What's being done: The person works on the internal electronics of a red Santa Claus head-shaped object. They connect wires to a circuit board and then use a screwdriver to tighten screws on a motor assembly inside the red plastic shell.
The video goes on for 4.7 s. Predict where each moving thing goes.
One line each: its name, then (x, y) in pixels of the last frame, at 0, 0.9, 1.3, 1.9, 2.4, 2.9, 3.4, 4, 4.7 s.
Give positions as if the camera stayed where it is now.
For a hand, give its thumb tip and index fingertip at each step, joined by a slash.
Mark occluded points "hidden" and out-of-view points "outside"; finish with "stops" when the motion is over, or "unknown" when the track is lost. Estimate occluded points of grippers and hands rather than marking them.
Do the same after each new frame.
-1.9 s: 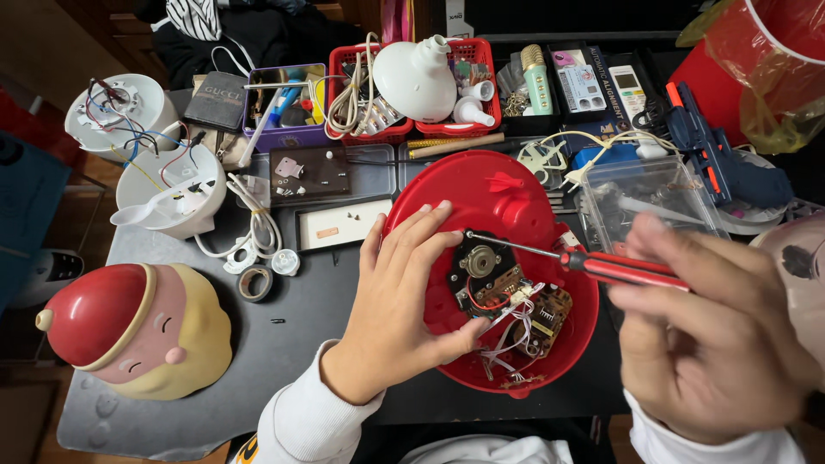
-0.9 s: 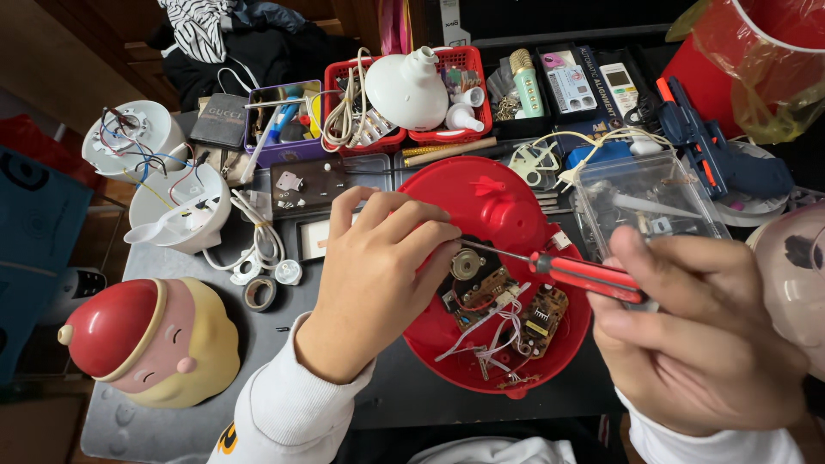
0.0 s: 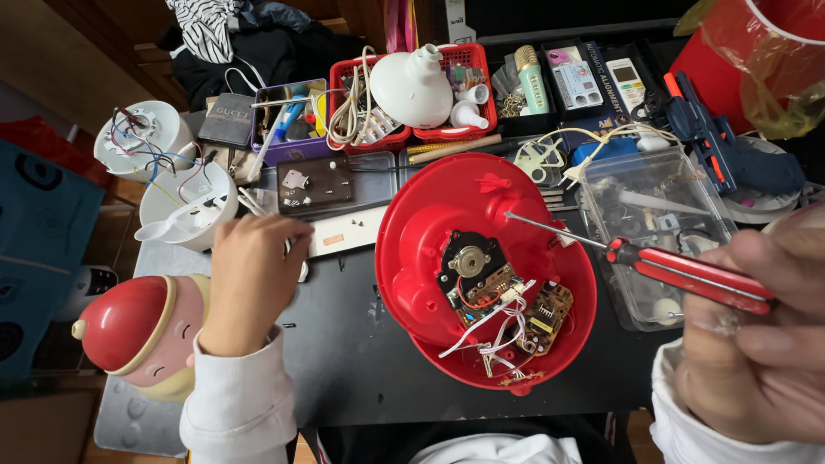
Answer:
red and black screwdriver: (627, 253) (591, 246) (566, 264) (540, 299) (524, 306) (504, 317) (507, 300) (516, 299) (516, 307)
left hand: (304, 241)/(311, 235) (302, 248)/(316, 247) (339, 239)/(359, 230) (455, 313)/(435, 247) (453, 311)/(434, 246) (463, 316)/(443, 250) stops
right hand: (713, 303)/(758, 335) (662, 294)/(702, 325) (635, 294)/(670, 319) (607, 331)/(585, 332) (562, 347)/(575, 327) (560, 366)/(528, 349) (548, 368)/(547, 294) (565, 346)/(548, 337) (543, 363)/(603, 358)

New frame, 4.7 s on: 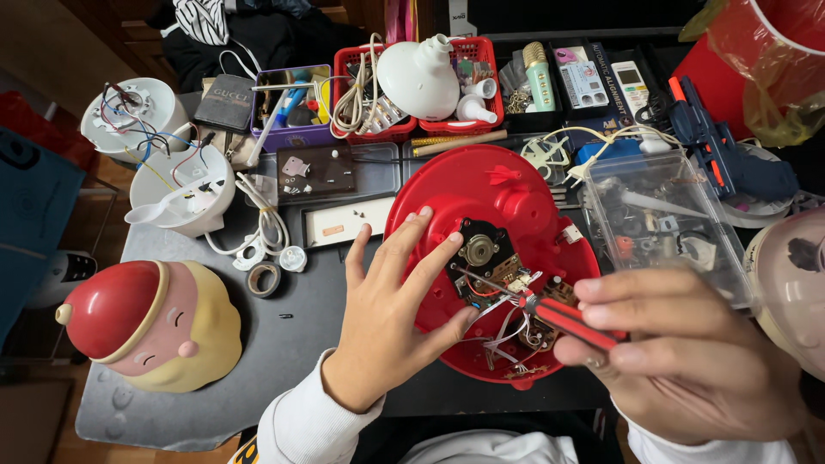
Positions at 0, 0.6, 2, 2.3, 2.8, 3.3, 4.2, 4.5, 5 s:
red and black screwdriver: (532, 303) (534, 299) (547, 301) (554, 301) (543, 312) (553, 305) (566, 229) (643, 207) (637, 210)
left hand: (472, 309)/(460, 240) (472, 309)/(460, 237) (479, 310)/(463, 241) (458, 279)/(466, 267) (452, 268)/(457, 262) (457, 263)/(450, 266) (467, 241)/(449, 248) (479, 253)/(450, 255) (301, 247)/(316, 242)
right hand: (558, 360)/(624, 355) (575, 366)/(591, 330) (602, 366)/(643, 357) (599, 353)/(625, 366) (577, 392)/(623, 380) (598, 361)/(650, 347) (607, 232)/(658, 208) (695, 217)/(764, 187) (695, 221)/(756, 188)

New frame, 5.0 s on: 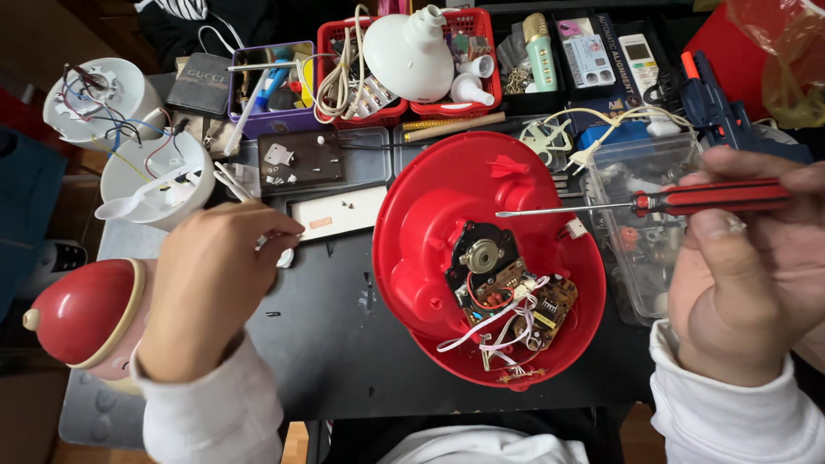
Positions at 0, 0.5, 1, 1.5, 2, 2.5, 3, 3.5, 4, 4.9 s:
red and black screwdriver: (644, 204) (629, 208) (623, 216) (625, 221) (627, 221) (634, 221) (671, 216) (664, 222) (673, 232) (599, 273)
left hand: (278, 245)/(295, 239) (275, 232)/(301, 218) (277, 230)/(302, 220) (278, 228)/(302, 217) (279, 229)/(303, 210) (276, 227)/(296, 226) (483, 304)/(454, 222) (452, 330)/(496, 232) (489, 309)/(474, 225) (496, 313)/(477, 231)
right hand: (710, 218)/(781, 181) (690, 222)/(755, 188) (679, 225)/(750, 210) (683, 231)/(759, 215) (686, 232)/(760, 216) (698, 232)/(771, 217) (741, 236)/(769, 180) (736, 240)/(763, 185) (747, 248)/(767, 186) (637, 290)/(680, 305)

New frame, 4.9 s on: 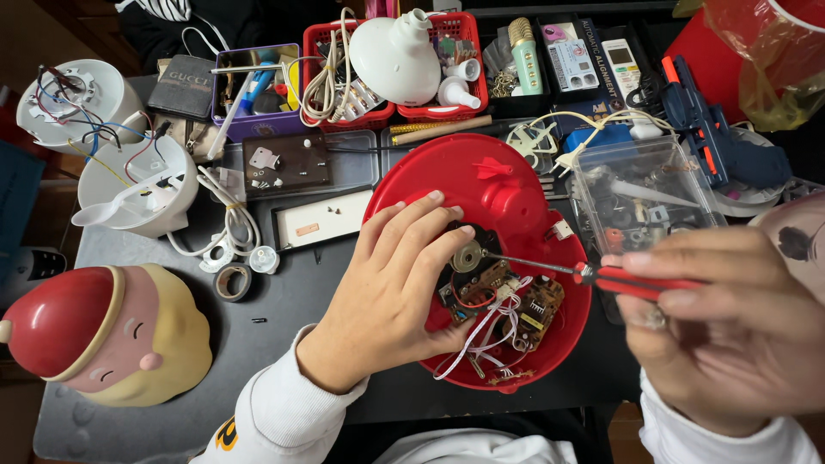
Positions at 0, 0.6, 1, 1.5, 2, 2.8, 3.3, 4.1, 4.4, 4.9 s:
red and black screwdriver: (589, 273) (566, 305) (573, 294) (580, 292) (588, 287) (579, 289) (574, 289) (585, 280) stops
left hand: (487, 314)/(469, 233) (478, 315)/(468, 239) stops
right hand: (626, 290)/(668, 304) (591, 341)/(590, 331) (617, 345)/(615, 367) (614, 327)/(617, 327) (631, 319)/(626, 305) (601, 319)/(613, 303) (617, 343)/(607, 316) (647, 319)/(615, 270) (604, 328)/(604, 302) (610, 332)/(614, 288)

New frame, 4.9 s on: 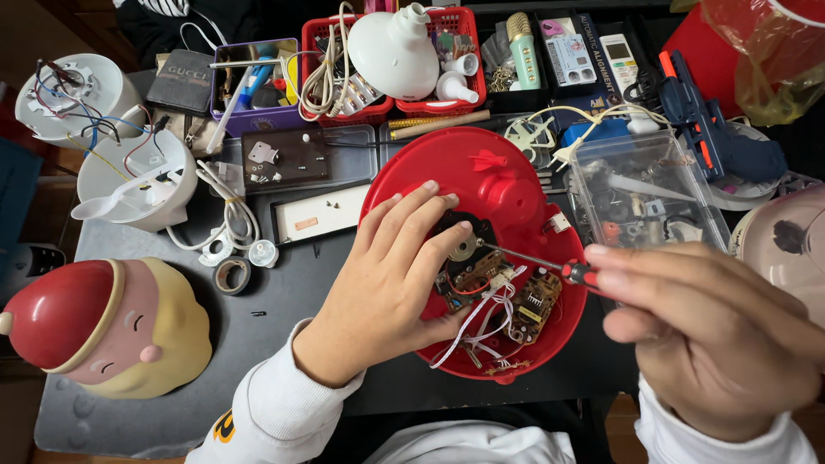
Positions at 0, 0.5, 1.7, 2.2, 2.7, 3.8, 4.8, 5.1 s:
left hand: (471, 308)/(466, 229) (471, 309)/(467, 230) (477, 309)/(467, 232) (472, 310)/(468, 229) (476, 306)/(466, 230) (481, 304)/(465, 228) (476, 306)/(484, 254) (477, 304)/(485, 254)
right hand: (604, 320)/(608, 277) (616, 321)/(630, 273) (613, 327)/(640, 316) (628, 314)/(665, 296) (640, 319)/(665, 303) (611, 330)/(651, 308) (622, 319)/(646, 263) (645, 290)/(642, 222)

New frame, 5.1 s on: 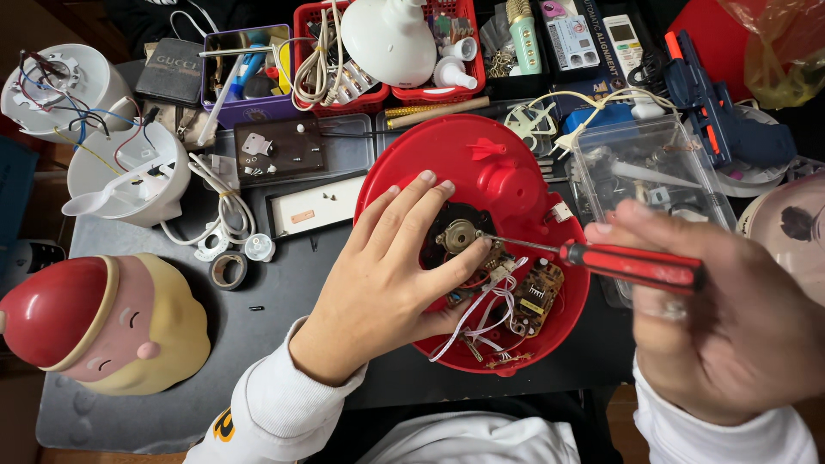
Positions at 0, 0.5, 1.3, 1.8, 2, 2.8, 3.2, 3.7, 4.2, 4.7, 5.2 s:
red and black screwdriver: (575, 253) (576, 265) (569, 256) (573, 252) (570, 255) (564, 256) (592, 254) (651, 241) (644, 260) (600, 260) (584, 278)
red molded plastic shell: (451, 204) (451, 202) (449, 204) (453, 205) (453, 204) (465, 209) stops
black motor assembly: (459, 235) (459, 234) (454, 234) (457, 231) (455, 235) (463, 231) (465, 241) (474, 241) (475, 246) stops
left hand: (474, 297)/(482, 246) (484, 296)/(483, 244) (476, 300)/(479, 243) (426, 307)/(465, 236) (442, 265)/(460, 222) (461, 238)/(461, 229) (477, 248)/(497, 217) (472, 242)/(493, 214) (495, 265)/(490, 225) (473, 255)/(489, 221) (467, 251)/(488, 227)
right hand: (648, 281)/(646, 211) (610, 298)/(701, 276) (628, 292)/(617, 283) (614, 283)/(650, 248) (608, 292)/(644, 253) (590, 299)/(612, 278) (628, 295)/(661, 265) (711, 281)/(746, 267) (700, 290)/(740, 267) (628, 295)/(660, 266) (635, 322)/(611, 331)

